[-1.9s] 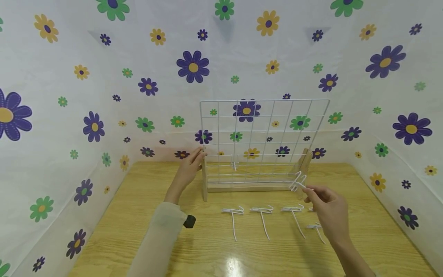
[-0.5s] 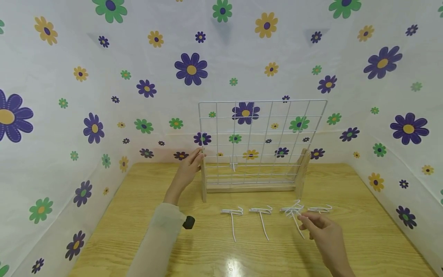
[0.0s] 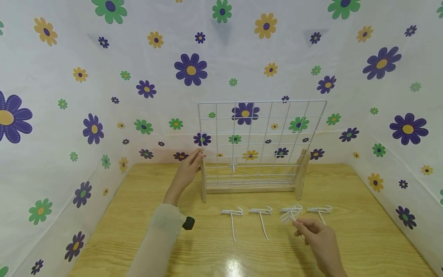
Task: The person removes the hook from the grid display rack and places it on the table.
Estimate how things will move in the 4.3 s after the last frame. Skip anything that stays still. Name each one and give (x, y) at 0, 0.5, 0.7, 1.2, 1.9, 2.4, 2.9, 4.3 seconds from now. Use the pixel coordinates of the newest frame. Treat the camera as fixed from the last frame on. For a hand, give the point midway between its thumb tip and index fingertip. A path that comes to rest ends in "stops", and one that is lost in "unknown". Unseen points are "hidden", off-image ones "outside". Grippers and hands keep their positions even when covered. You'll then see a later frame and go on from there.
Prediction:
short white wire hook: (291, 216) (286, 224) (286, 225) (285, 226) (283, 229) stops
right hand: (293, 220) (288, 224) (288, 225) (286, 228) (287, 234) (285, 240) (285, 242) (283, 228)

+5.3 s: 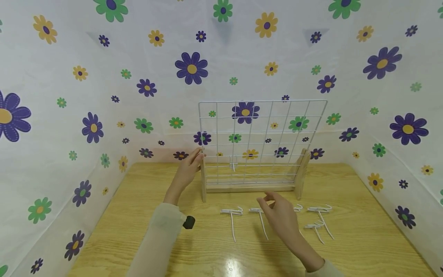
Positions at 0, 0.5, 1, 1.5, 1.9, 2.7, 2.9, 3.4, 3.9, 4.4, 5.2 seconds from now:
short white wire hook: (233, 164) (233, 164) (233, 164) (233, 164) (234, 162) (234, 159) (236, 158) (246, 160) (259, 171) (266, 182) (260, 205)
right hand: (260, 194) (246, 181) (235, 174) (233, 168) (234, 165) (236, 158) (239, 158) (249, 162) (262, 174) (268, 186) (263, 206)

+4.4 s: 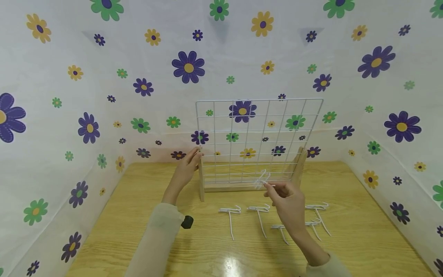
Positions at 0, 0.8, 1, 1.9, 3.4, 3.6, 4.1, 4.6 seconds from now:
short white wire hook: (263, 180) (258, 203) (254, 209) (248, 225) (249, 227) stops
right hand: (266, 184) (261, 205) (258, 211) (250, 224) (250, 240) stops

